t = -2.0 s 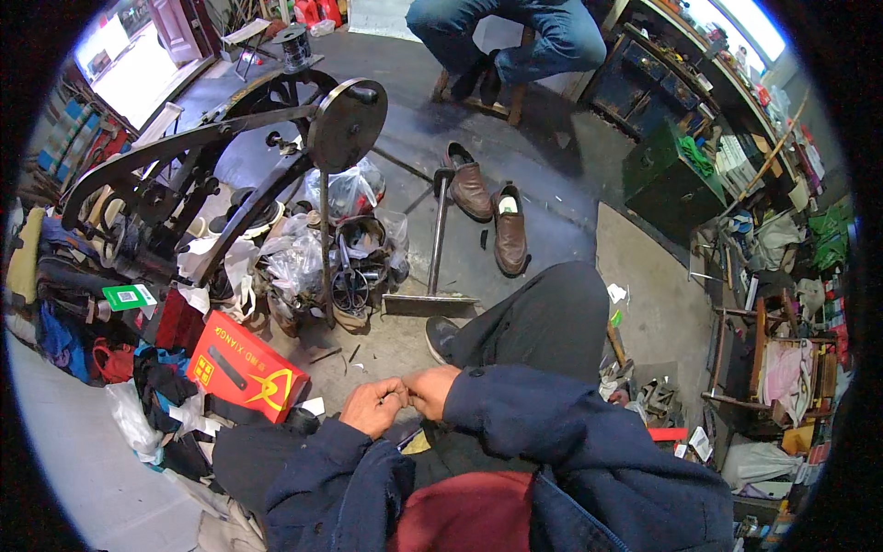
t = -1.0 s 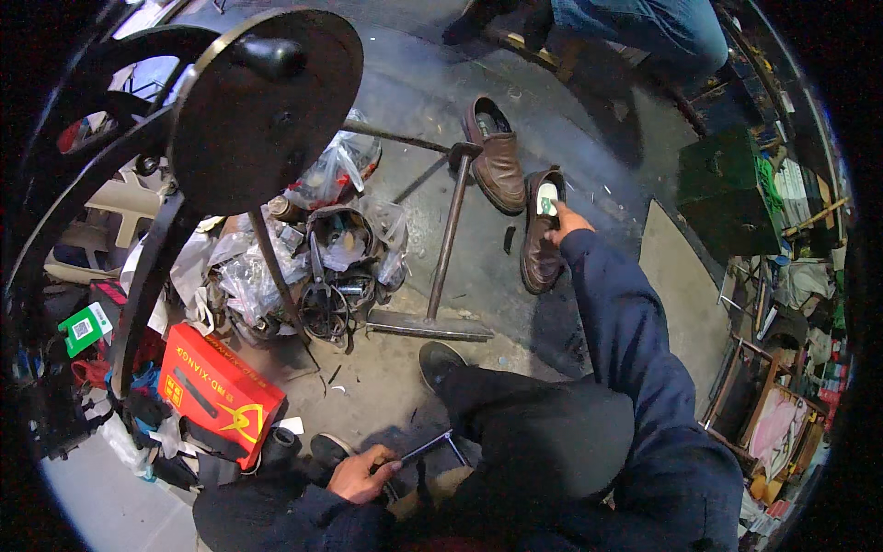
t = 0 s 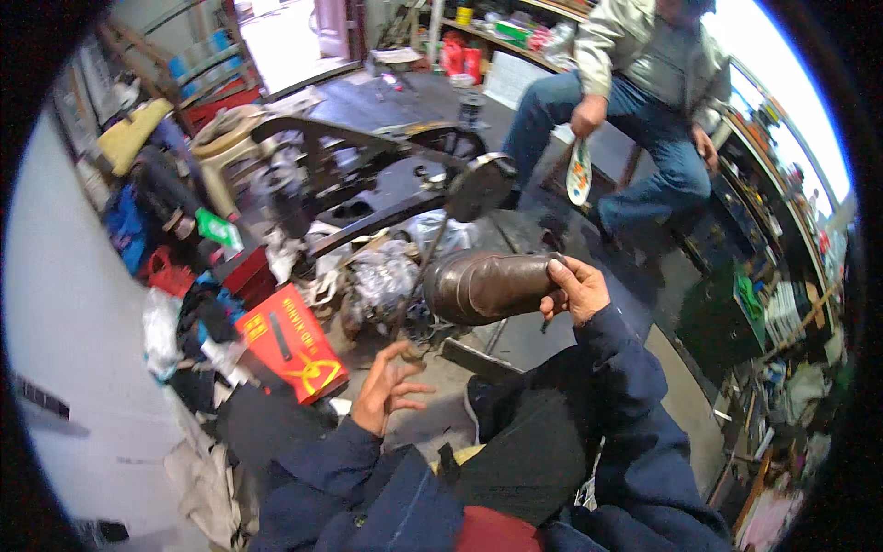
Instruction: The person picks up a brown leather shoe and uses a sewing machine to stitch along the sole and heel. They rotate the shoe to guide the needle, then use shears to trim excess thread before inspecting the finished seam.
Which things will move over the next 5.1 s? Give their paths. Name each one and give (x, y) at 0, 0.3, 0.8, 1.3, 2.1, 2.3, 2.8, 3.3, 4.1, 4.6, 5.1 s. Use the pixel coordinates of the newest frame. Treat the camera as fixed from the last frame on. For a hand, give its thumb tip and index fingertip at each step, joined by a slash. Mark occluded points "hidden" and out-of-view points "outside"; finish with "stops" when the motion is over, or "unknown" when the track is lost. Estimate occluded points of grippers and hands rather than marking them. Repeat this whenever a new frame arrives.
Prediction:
brown leather shoe: (494, 286) (411, 341) (378, 372) (380, 350) (388, 376) (372, 367) (303, 348) (321, 318) (341, 269) (362, 255) (371, 249)
left hand: (391, 366)/(404, 343) (324, 382)/(331, 343) (291, 388)/(313, 364) (331, 407)/(315, 355) (310, 411)/(367, 397) (310, 408)/(354, 395) (275, 373)/(300, 360) (293, 355)/(311, 338) (280, 280)/(314, 279) (299, 258)/(331, 263) (308, 259)/(324, 247)
right hand: (552, 261)/(539, 265) (442, 305)/(436, 311) (397, 337)/(397, 341) (412, 331)/(406, 323) (394, 354)/(395, 347) (370, 357)/(380, 342) (309, 328)/(320, 305) (336, 295)/(336, 279) (366, 240)/(365, 238) (395, 222)/(397, 213) (420, 200)/(406, 192)

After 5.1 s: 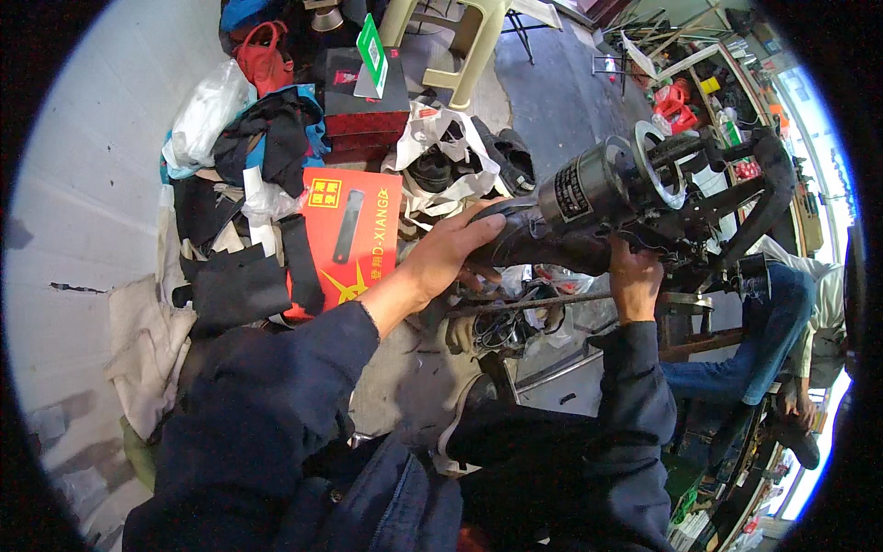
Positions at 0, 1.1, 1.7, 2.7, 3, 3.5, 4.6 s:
brown leather shoe: (538, 243) (552, 246) (547, 249) (543, 251) (548, 257) (560, 257) (540, 248)
left hand: (499, 218)/(511, 206) (497, 219)/(509, 206) (495, 210)/(507, 225) (501, 219)/(501, 194) (493, 228)/(503, 200) (541, 254)/(533, 167) (505, 261)/(501, 203)
right hand: (619, 246)/(615, 225) (636, 247)/(633, 231) (700, 327)/(703, 326) (627, 310)/(622, 321) (626, 307)/(621, 321) (624, 308)/(617, 317) (632, 305)/(626, 320)

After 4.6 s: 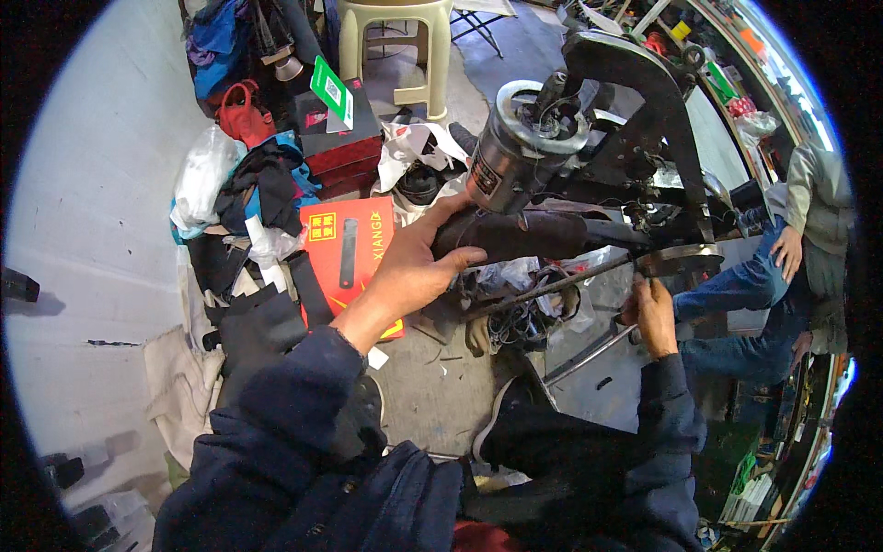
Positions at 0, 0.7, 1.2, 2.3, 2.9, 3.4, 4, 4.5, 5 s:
left hand: (480, 254)/(466, 200) (484, 256)/(472, 194) (478, 258)/(469, 196) (484, 259)/(459, 195) (483, 239)/(459, 195) stops
right hand: (641, 273)/(638, 290) (681, 276)/(680, 283) (709, 265)/(704, 268) (680, 275)/(680, 280) (707, 270)/(704, 274) (685, 267)/(679, 269) (644, 279)/(643, 289) (669, 279)/(669, 284) (711, 265)/(707, 268)

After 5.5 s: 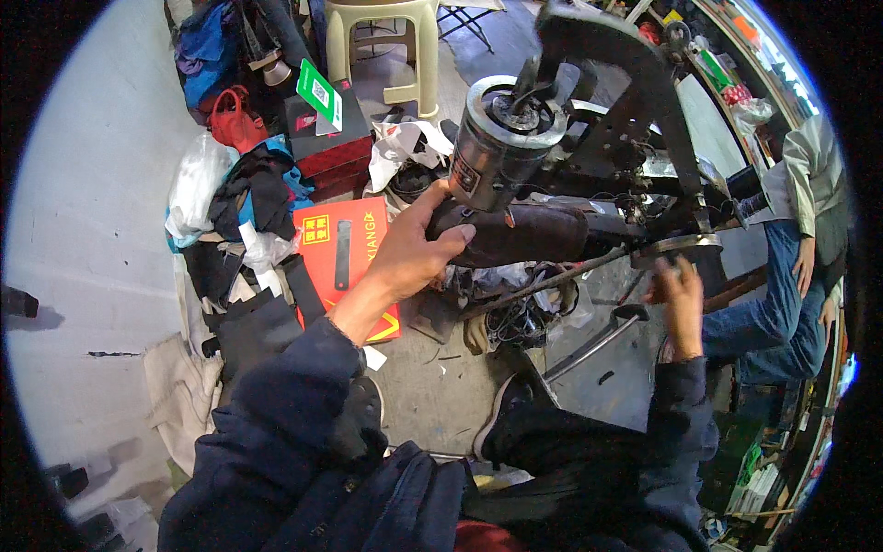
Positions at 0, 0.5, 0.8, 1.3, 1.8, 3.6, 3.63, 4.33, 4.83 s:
left hand: (470, 234)/(468, 196) (477, 238)/(465, 192) (473, 236)/(449, 185) (477, 237)/(457, 196) (478, 236)/(462, 197) (479, 234)/(460, 189) (480, 233)/(460, 187) (487, 233)/(472, 187) (506, 223)/(474, 194)
right hand: (665, 264)/(662, 263) (652, 275)/(652, 281) (679, 258)/(676, 258) (644, 276)/(643, 281) (708, 254)/(703, 259) (668, 269)/(668, 273) (657, 273)/(657, 277) (669, 273)/(673, 272) (625, 276)/(627, 284)

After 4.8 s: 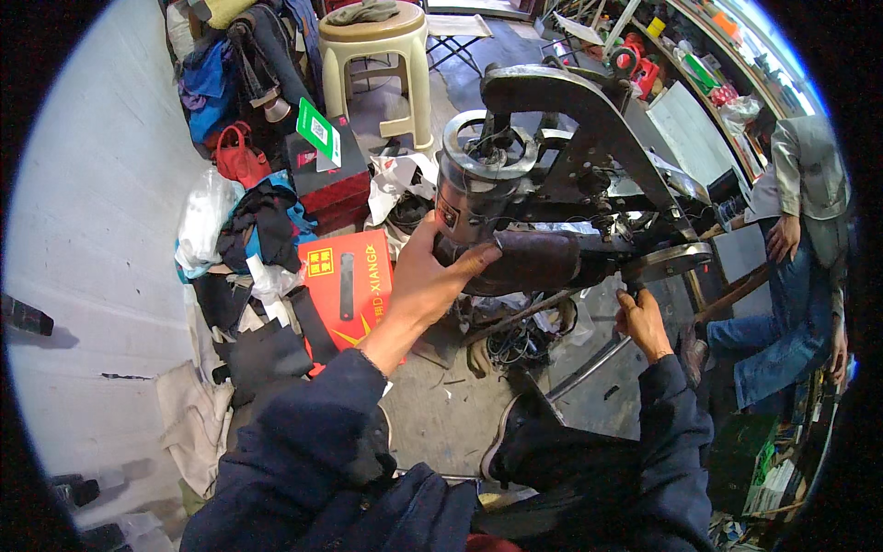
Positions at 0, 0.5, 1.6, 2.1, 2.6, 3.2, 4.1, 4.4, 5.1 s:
left hand: (496, 252)/(466, 225) (475, 266)/(447, 222) (476, 263)/(449, 229) (476, 264)/(448, 229) (477, 263)/(449, 227) (492, 255)/(463, 219) (486, 265)/(456, 217) stops
right hand: (620, 292)/(623, 299) (620, 293)/(624, 298) (625, 289)/(627, 292) (675, 281)/(681, 278) (681, 266)/(680, 262) (620, 293)/(623, 299) (674, 267)/(674, 265) (678, 276)/(685, 270) (683, 275)/(692, 270)

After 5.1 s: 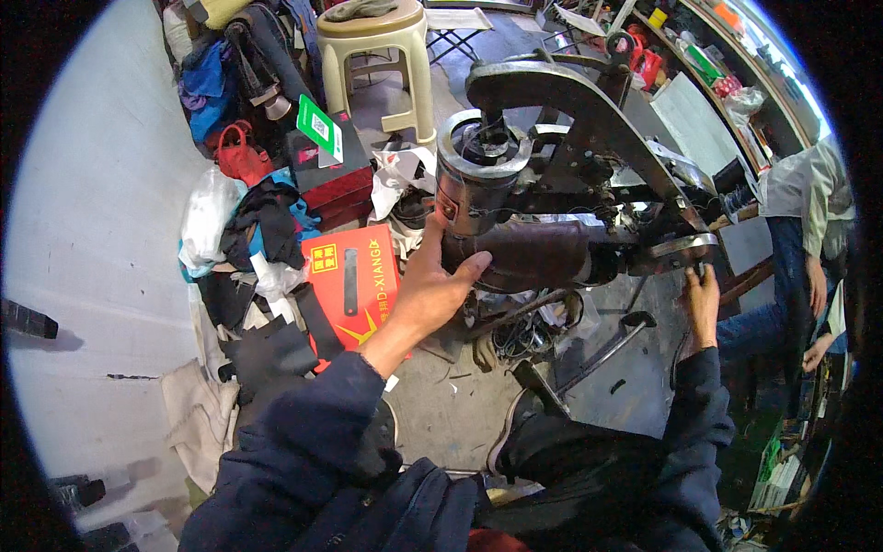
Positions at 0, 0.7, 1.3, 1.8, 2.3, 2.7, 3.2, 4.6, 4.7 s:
left hand: (486, 256)/(458, 213) (443, 233)/(436, 198) (428, 220)/(422, 194) (446, 238)/(448, 211) stops
right hand: (689, 267)/(698, 262) (628, 285)/(632, 290) (628, 284)/(631, 291) (663, 266)/(661, 262) (647, 283)/(651, 284) (706, 256)/(707, 255) (630, 281)/(633, 286) (629, 288)/(633, 295) (627, 286)/(630, 293)

